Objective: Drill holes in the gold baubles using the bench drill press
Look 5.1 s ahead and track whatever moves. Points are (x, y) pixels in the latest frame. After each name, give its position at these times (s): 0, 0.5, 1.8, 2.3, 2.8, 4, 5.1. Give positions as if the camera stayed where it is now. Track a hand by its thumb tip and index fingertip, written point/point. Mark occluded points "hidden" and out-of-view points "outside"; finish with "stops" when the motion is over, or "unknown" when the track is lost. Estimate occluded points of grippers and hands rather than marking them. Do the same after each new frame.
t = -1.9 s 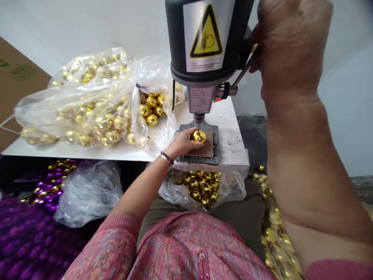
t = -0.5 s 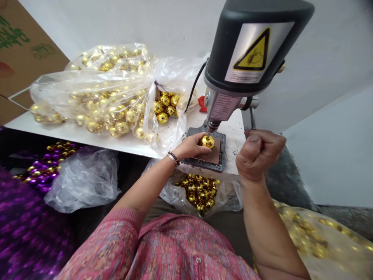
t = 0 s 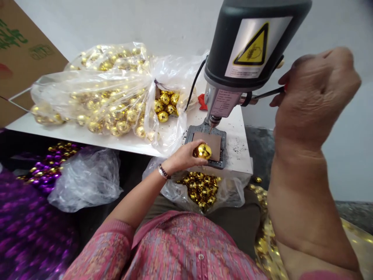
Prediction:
drill press feed lever with red knob: (270, 93) (268, 96) (267, 85) (268, 83) (268, 81) (261, 113) (267, 96)
gold bauble: hidden (165, 115) (196, 138) (200, 137) (205, 139) (208, 139) hidden
left hand: (206, 163)/(208, 146) (164, 120)/(171, 115) (200, 142)/(194, 132) (204, 143)/(200, 133) (208, 147)/(206, 132) (209, 148)/(209, 137) (170, 118)/(167, 121)
right hand: (306, 54)/(293, 76) (295, 68)/(290, 89) (298, 31)/(295, 58) unknown

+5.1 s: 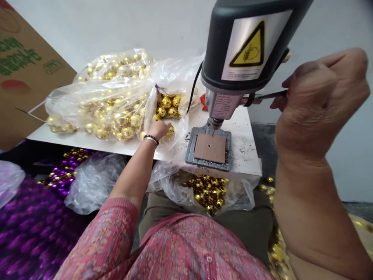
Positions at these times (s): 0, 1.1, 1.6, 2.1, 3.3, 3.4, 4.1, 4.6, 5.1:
drill press feed lever with red knob: (273, 95) hidden hidden (274, 81) (262, 113) (258, 116) (275, 89) (273, 91) (271, 94)
gold bauble: (169, 131) (203, 137) (207, 139) (210, 141) (213, 140) (212, 140) (207, 164) hidden hidden
left hand: (173, 120)/(171, 124) (212, 140)/(204, 136) (209, 146)/(208, 134) (211, 149)/(211, 132) (212, 150)/(213, 134) (212, 150)/(213, 134) (206, 173)/(208, 155) (203, 182)/(206, 164) (156, 136)/(163, 131)

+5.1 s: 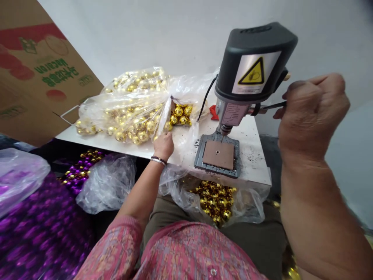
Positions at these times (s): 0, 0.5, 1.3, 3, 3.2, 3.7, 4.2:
drill press feed lever with red knob: (275, 106) (270, 108) (274, 108) (276, 93) (278, 94) (278, 109) (271, 120)
gold bauble: hidden (172, 142) (183, 150) (217, 148) (218, 149) stops
left hand: (168, 141)/(173, 137) (172, 146)/(172, 137) (186, 151)/(182, 142) (219, 155)/(219, 143) stops
right hand: (297, 82)/(290, 95) (286, 84)/(279, 96) (290, 86)/(287, 100) (296, 35)/(303, 59) (291, 40)/(303, 61) (292, 93)/(307, 102) (274, 127)/(274, 133)

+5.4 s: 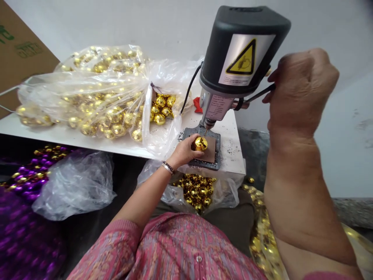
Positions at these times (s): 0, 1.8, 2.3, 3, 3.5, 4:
drill press feed lever with red knob: (260, 94) hidden hidden (259, 90) (255, 110) (251, 116)
gold bauble: hidden (189, 136) (197, 138) (200, 142) stops
left hand: (200, 154)/(202, 138) (195, 137)/(191, 134) (201, 143)/(196, 136) (202, 150)/(199, 135) stops

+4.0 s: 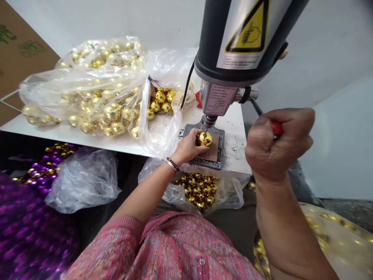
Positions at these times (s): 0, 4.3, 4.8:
gold bauble: hidden (192, 137) (201, 137)
left hand: (204, 148)/(201, 133) (199, 136)/(190, 132) (204, 144)/(201, 133)

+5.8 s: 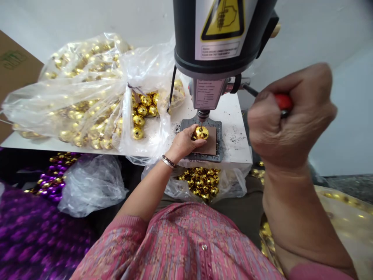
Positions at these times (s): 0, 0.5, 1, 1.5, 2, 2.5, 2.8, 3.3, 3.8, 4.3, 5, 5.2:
drill press feed lever with red knob: (254, 93) (251, 100) (242, 106) (260, 76) (259, 79) (259, 81) (255, 80) (256, 62) (253, 62) (255, 61) (252, 96) (250, 98)
gold bauble: (201, 134) (202, 134) (202, 134) (197, 141) hidden hidden hidden hidden hidden hidden hidden hidden
gold bauble: (138, 133) (138, 133) (138, 133) (138, 133) (145, 134) (151, 134) (151, 128) (187, 132) (198, 133) (201, 133) stops
left hand: (204, 142)/(201, 127) (204, 142)/(201, 127) (204, 142)/(202, 130) (202, 149)/(199, 136) (144, 132)/(146, 123) (153, 135)/(152, 129) (158, 128)/(154, 125) (192, 136)/(188, 128) (198, 141)/(198, 126) (202, 140)/(200, 125) stops
right hand: (255, 97)/(262, 105) (252, 112)/(247, 112) (241, 127)/(240, 123) (300, 15)/(285, 54) unknown

